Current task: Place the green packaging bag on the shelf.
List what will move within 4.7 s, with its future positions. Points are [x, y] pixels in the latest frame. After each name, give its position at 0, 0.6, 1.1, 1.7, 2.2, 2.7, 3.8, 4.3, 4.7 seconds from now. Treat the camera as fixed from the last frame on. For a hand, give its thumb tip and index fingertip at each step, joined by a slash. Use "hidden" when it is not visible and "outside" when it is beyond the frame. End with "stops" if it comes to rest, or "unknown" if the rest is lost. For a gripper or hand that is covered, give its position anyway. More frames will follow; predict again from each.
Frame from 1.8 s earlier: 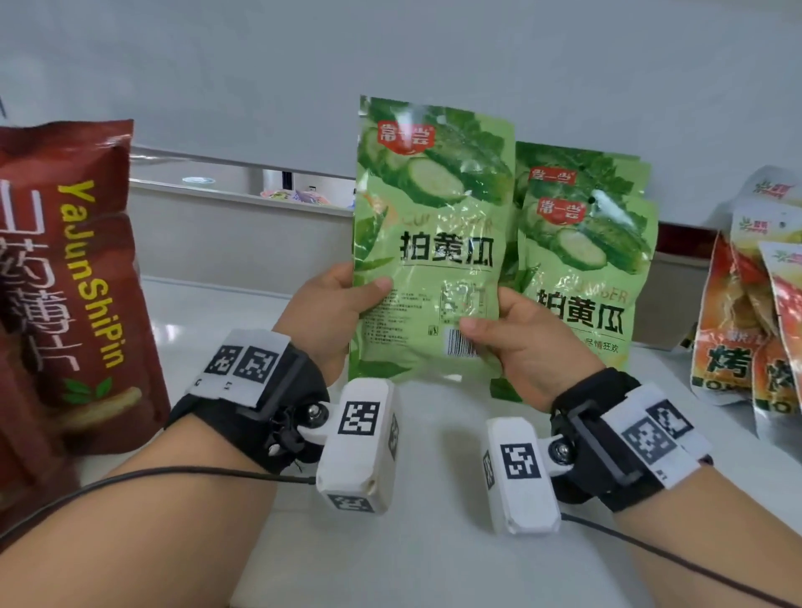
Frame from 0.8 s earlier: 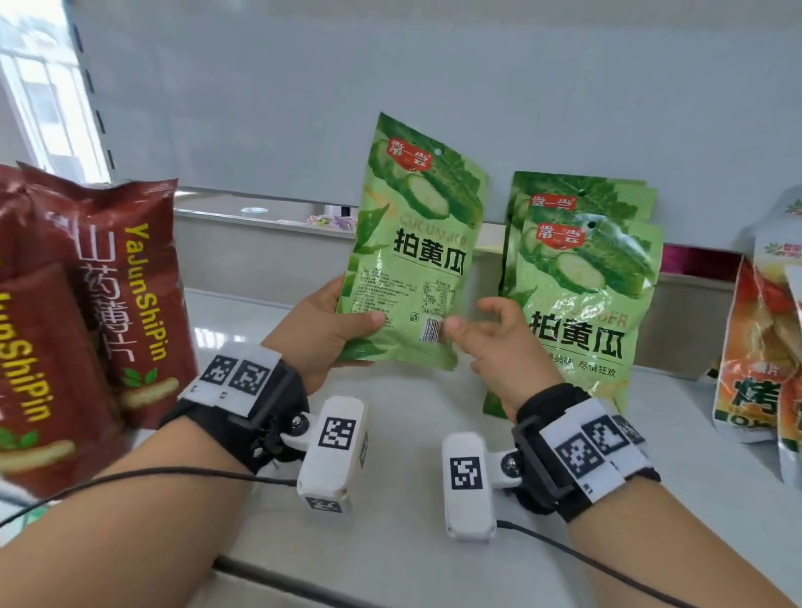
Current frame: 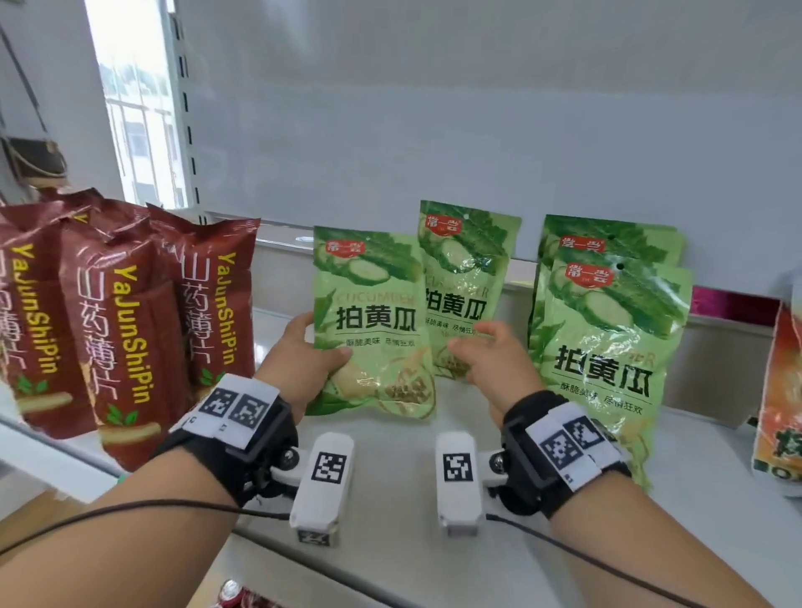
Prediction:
green cucumber snack bag: [371, 321] [353, 374] [334, 362] stops
green cucumber snack bag: [461, 286] [458, 286] [479, 267] [479, 329] [466, 339] [470, 341] [464, 319] [499, 313] [473, 308]
left hand: [348, 348]/[319, 311] [370, 340]/[369, 328] [420, 281]/[404, 278] [422, 246]/[429, 254] [418, 292]/[426, 298] [417, 350]/[427, 346] [419, 339]/[425, 354] [434, 311]/[462, 345] [435, 346]/[422, 334]
right hand: [443, 339]/[467, 321] [465, 316]/[472, 321] [497, 297]/[492, 291] [527, 253]/[525, 256] [496, 318]/[500, 315] [489, 348]/[486, 341] [458, 414]/[472, 378] [461, 368]/[470, 348] [483, 382]/[492, 350]

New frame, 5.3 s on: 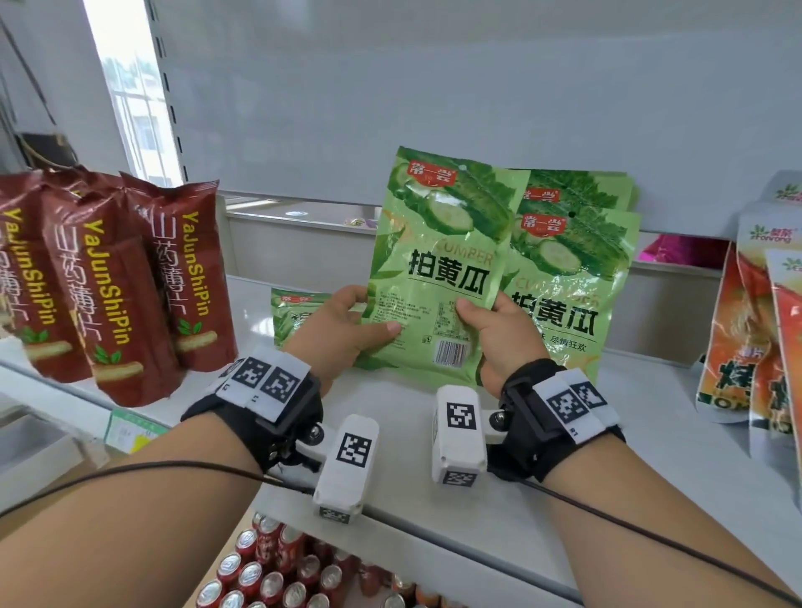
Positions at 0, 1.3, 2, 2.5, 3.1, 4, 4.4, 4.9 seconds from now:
green cucumber snack bag: [442, 263] [406, 255] [435, 264] [391, 299] [369, 293] stops
green cucumber snack bag: [561, 295] [561, 295] [561, 295] [561, 295] [545, 306] [521, 280] [511, 260] [490, 227]
left hand: [403, 321]/[385, 298] [395, 257]/[408, 242] [403, 291]/[399, 279] [378, 271]/[340, 240] [465, 282]/[467, 268] [470, 265]/[479, 268] [467, 274]/[472, 278] [469, 267]/[472, 274]
right hand: [448, 301]/[451, 292] [409, 239]/[422, 227] [468, 265]/[483, 248] [535, 272]/[555, 255] [602, 288]/[619, 280] [548, 287]/[543, 276] [538, 295]/[537, 294] [502, 319]/[513, 307]

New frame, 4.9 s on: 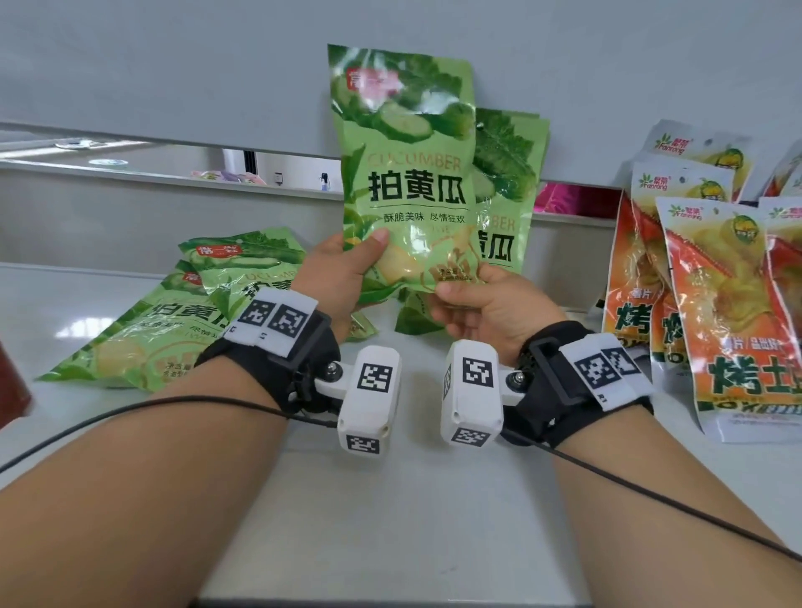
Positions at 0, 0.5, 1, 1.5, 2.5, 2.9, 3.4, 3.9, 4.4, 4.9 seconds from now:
green cucumber snack bag: [406, 176] [402, 180] [415, 129] [565, 152] [624, 220] [626, 248] [655, 256] [653, 227] [532, 305] [425, 301]
left hand: [387, 229]/[390, 237] [379, 217]/[387, 227] [377, 196]/[367, 208] [386, 139]/[425, 190] [497, 297]/[465, 271] [461, 249]/[480, 238] [489, 186]/[501, 204] [461, 143]/[493, 184] [425, 254]/[349, 212] [298, 260]/[202, 214]
right hand: [432, 289]/[440, 273] [438, 285]/[444, 262] [449, 259]/[448, 246] [428, 276]/[431, 240] [517, 272]/[526, 252] [548, 239]/[553, 234] [597, 206]/[538, 213] [538, 254]/[542, 252] [509, 277]/[513, 266] [510, 292]/[511, 263]

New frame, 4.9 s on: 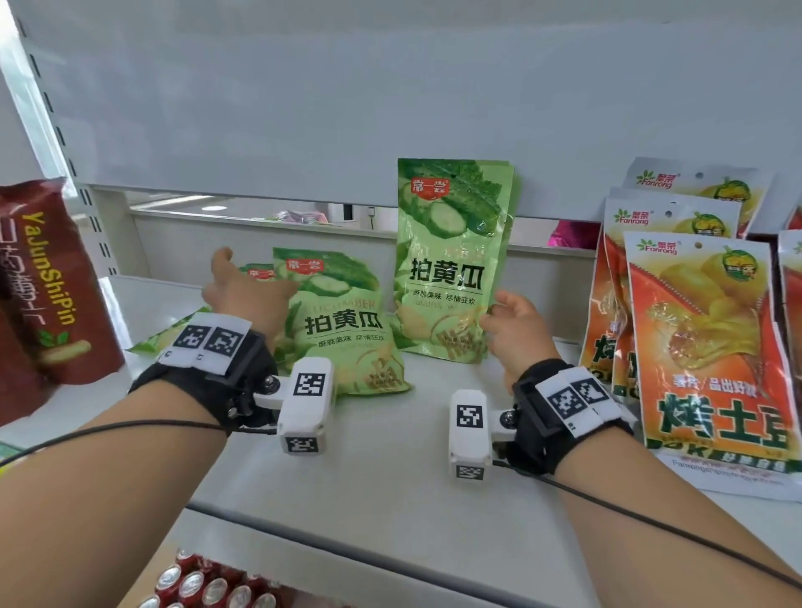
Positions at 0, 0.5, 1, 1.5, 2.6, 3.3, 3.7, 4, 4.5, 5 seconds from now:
green cucumber snack bag: [449, 261] [461, 272] [488, 265] [478, 267] [460, 238] [447, 232] [447, 223] [475, 212] [449, 254] [436, 277]
left hand: [288, 282]/[229, 248] [380, 274]/[376, 258] [433, 234]/[440, 243] [423, 248]/[429, 261] [432, 267]/[428, 281] [419, 255]/[414, 275] [419, 253]/[413, 271] [421, 234]/[434, 263] [404, 286]/[394, 282] [384, 297]/[385, 292]
right hand: [477, 317]/[486, 291] [478, 308]/[468, 305] [532, 252]/[516, 247] [515, 279]/[502, 271] [508, 292]/[494, 298] [480, 303]/[473, 302] [490, 301]/[484, 296] [466, 286]/[468, 277] [444, 315]/[448, 290] [461, 274]/[449, 271]

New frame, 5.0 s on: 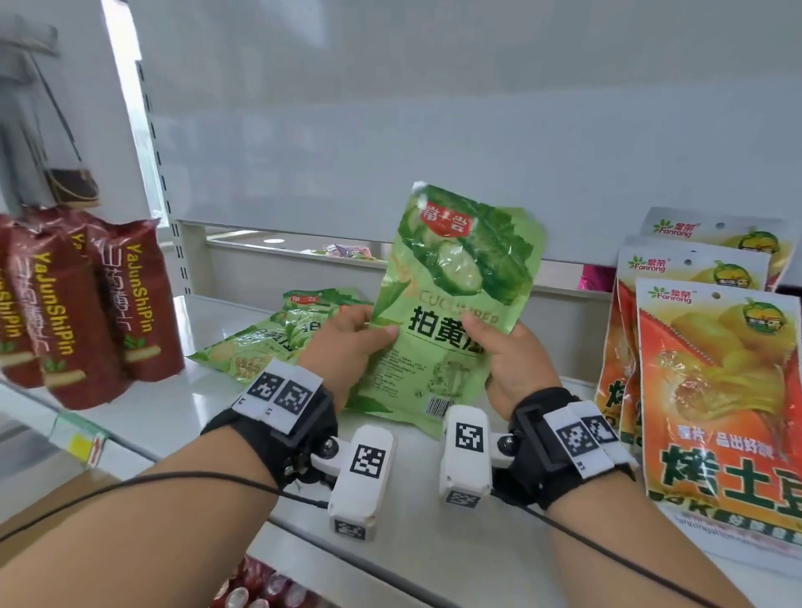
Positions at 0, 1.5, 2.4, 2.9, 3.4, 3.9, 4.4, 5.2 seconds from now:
green cucumber snack bag: [441, 311] [437, 306] [377, 379] [384, 413] stops
green cucumber snack bag: [406, 261] [406, 261] [406, 261] [487, 288] [519, 313] [535, 322] [539, 311] [470, 308]
left hand: [394, 326]/[395, 321] [383, 318]/[372, 295] [345, 309]/[345, 305] [416, 281]/[405, 266] [469, 246]/[477, 254] [479, 325]/[481, 332] [497, 362]/[482, 364] [450, 344]/[403, 331]
right hand: [453, 310]/[457, 306] [466, 291]/[463, 286] [490, 325]/[508, 318] [527, 290]/[508, 295] [580, 253]/[585, 267] [563, 313]/[554, 313] [557, 333]/[551, 327] [496, 394]/[509, 358]

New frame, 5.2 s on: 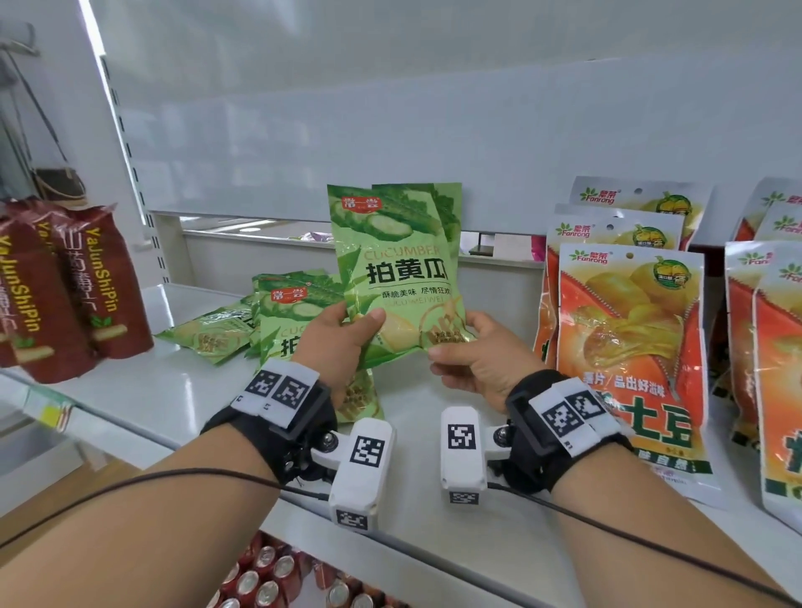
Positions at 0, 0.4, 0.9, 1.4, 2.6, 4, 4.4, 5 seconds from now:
green cucumber snack bag: [397, 273] [394, 274] [386, 259] [419, 265] [451, 288] [458, 290] [514, 295] [544, 304]
left hand: [383, 308]/[348, 301] [376, 304]/[347, 299] [370, 299]/[351, 291] [379, 279]/[380, 284] [394, 262]/[413, 272] [419, 240]/[450, 261] [364, 232]/[395, 256] [360, 249]/[370, 254]
right hand: [423, 352]/[438, 320] [430, 350]/[438, 309] [453, 325]/[453, 300] [430, 333]/[430, 301] [507, 252]/[474, 266] [419, 282]/[449, 262] [515, 265]/[556, 237] [449, 261]/[477, 247]

